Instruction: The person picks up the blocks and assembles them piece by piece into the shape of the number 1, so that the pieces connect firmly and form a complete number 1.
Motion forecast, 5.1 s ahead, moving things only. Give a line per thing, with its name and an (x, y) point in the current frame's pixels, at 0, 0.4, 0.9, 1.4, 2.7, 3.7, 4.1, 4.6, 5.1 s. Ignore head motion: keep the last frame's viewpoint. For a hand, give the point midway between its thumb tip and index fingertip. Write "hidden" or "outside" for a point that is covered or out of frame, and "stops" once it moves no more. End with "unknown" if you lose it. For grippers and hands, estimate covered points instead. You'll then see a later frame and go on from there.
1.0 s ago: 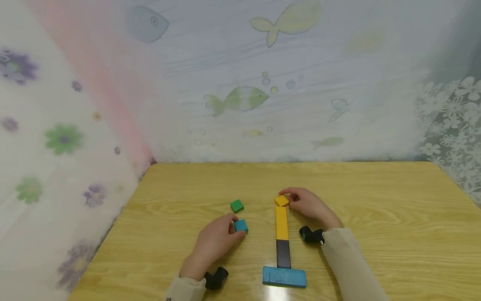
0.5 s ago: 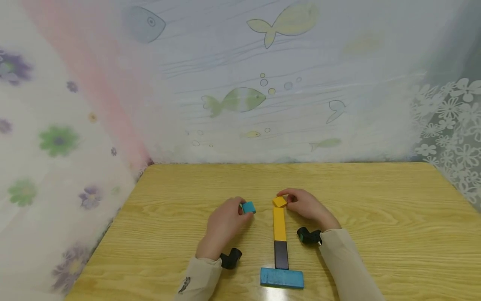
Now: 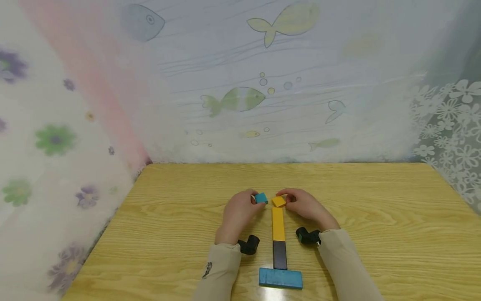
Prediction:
left hand: (260, 201) (263, 203) (265, 203) (266, 204) (266, 202) (242, 195) (234, 198) (233, 204) (235, 206)

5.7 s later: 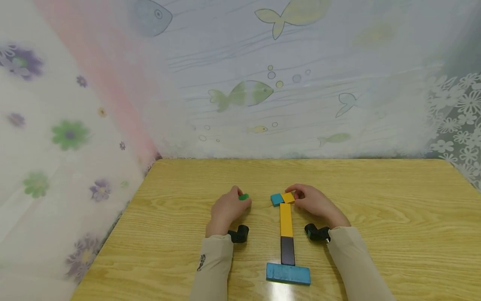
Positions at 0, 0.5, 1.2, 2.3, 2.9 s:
small green square block: (243, 197) (250, 197) (256, 199) (265, 202) (267, 203)
left hand: (243, 199) (251, 196) (256, 198) (264, 204) (266, 204)

